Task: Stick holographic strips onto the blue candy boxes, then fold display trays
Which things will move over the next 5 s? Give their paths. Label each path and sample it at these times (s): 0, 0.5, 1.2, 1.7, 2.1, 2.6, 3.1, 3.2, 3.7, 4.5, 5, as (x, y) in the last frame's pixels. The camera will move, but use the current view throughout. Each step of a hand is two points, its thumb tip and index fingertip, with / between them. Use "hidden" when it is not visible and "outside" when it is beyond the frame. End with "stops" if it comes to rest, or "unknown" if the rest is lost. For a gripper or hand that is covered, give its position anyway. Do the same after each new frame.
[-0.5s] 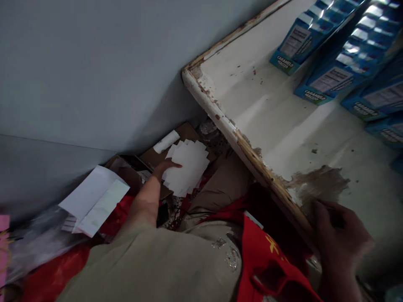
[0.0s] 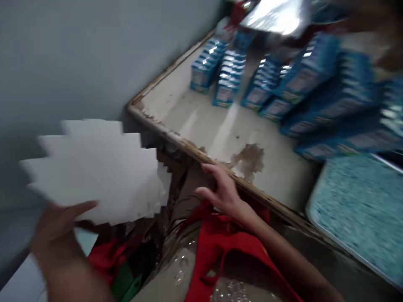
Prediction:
stack of white die-cut cardboard blanks: (185, 170) (287, 91) (249, 172) (241, 172) (256, 167) (252, 168) (247, 171) stops
blue and white cardboard display tray: hidden hidden hidden hidden (264, 163) (264, 161) (258, 175) (261, 174) (268, 174) (256, 179) (254, 176)
right hand: (203, 190)/(206, 168) (301, 140)/(333, 104) (290, 166)/(292, 164) (269, 153)/(277, 140) (296, 149)/(300, 138) (294, 153)/(291, 143) (278, 149)/(269, 145) (277, 151)/(271, 145) (288, 143)/(282, 147) (266, 144)/(267, 144) unknown

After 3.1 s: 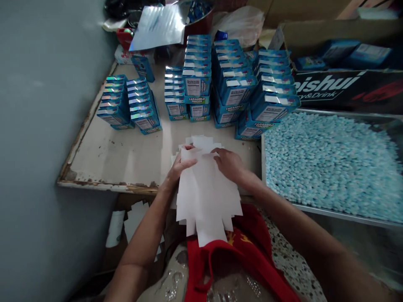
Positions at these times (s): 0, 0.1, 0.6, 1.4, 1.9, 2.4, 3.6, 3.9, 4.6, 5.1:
blue and white cardboard display tray: (208, 191) (210, 189) (213, 188) (211, 192) (211, 189) (194, 169) (197, 171) (197, 172) (200, 175) (195, 174)
left hand: (196, 157)/(195, 144) (206, 155)/(193, 136) (199, 143)/(198, 146) (196, 162)/(195, 159) (193, 155)/(193, 150) (217, 149)/(214, 137) (206, 189)/(203, 178) (209, 185)/(200, 182) (191, 185)/(196, 188) (194, 153)/(198, 161)
right hand: (216, 155)/(211, 152) (216, 156)/(211, 152) (215, 151)/(215, 155) (203, 157)/(206, 154) unknown

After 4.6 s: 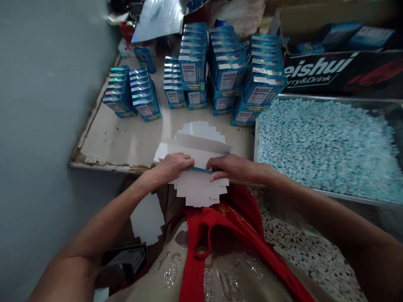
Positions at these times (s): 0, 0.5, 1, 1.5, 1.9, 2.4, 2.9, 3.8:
blue and white cardboard display tray: (193, 155) (188, 155) (186, 155) (190, 157) (189, 159) (179, 156) (186, 156) (187, 158)
left hand: (185, 165)/(190, 168) (188, 135)/(192, 144) (173, 151)/(170, 146) (169, 153)/(170, 153) (170, 152)/(173, 152) (172, 172)/(169, 169) (176, 154)/(172, 158) (182, 172)/(175, 172)
right hand: (209, 176)/(208, 169) (210, 157)/(205, 160) (205, 162)/(197, 166) (197, 145)/(198, 144) (192, 144)/(193, 147) (202, 170)/(203, 171) (193, 165)/(194, 158) (190, 173)/(194, 169)

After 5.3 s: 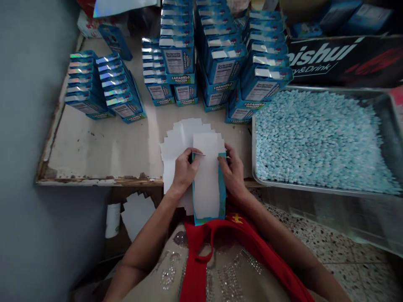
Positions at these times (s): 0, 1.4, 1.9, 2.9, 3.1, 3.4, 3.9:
blue and white cardboard display tray: (208, 183) (209, 181) (209, 181) (207, 183) (207, 186) (169, 182) (85, 174)
left hand: (196, 162)/(201, 157) (204, 148)/(206, 147) (198, 147)/(196, 141) (198, 153)/(198, 152) (199, 155)/(197, 155) (167, 143)/(168, 142) (95, 138)/(92, 137)
right hand: (221, 159)/(220, 145) (218, 152)/(210, 146) (216, 154)/(212, 148) (201, 149)/(205, 150) (197, 153)/(202, 154) (206, 144)/(203, 137) (199, 137)/(207, 124)

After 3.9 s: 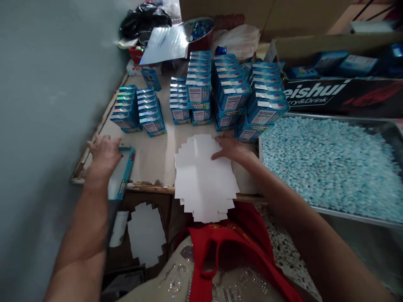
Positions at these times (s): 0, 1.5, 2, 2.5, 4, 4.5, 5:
blue and white cardboard display tray: (205, 176) (211, 183) (216, 189) (216, 187) (203, 169) (199, 168) (199, 169)
right hand: (212, 151)/(219, 140) (218, 155)/(212, 144) (222, 153)/(216, 150) (223, 156)/(218, 142) (214, 143)/(212, 142) (229, 164)/(233, 160) (218, 182)/(214, 180)

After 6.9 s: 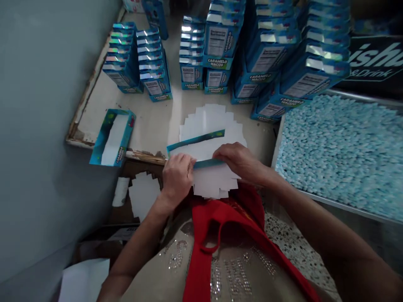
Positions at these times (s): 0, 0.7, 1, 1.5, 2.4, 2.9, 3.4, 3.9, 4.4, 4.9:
blue and white cardboard display tray: (201, 150) (200, 149) (199, 153) (210, 166) (214, 172) (212, 174) stops
left hand: (193, 161)/(191, 167) (197, 166)/(192, 165) (197, 171)/(193, 172) (205, 140)/(206, 135) (200, 149)/(206, 142) (205, 146)/(209, 145) (211, 143)/(215, 146) (200, 141)/(201, 141) (208, 146)/(208, 142) (205, 145)/(204, 144)
right hand: (217, 155)/(211, 160) (205, 164)/(209, 159) (217, 168)/(215, 168) (234, 158)/(225, 165) (229, 152)/(230, 140) (229, 153)/(231, 137) (226, 150)/(219, 145) (223, 150)/(226, 137) (221, 150)/(215, 141) (214, 145)/(214, 144)

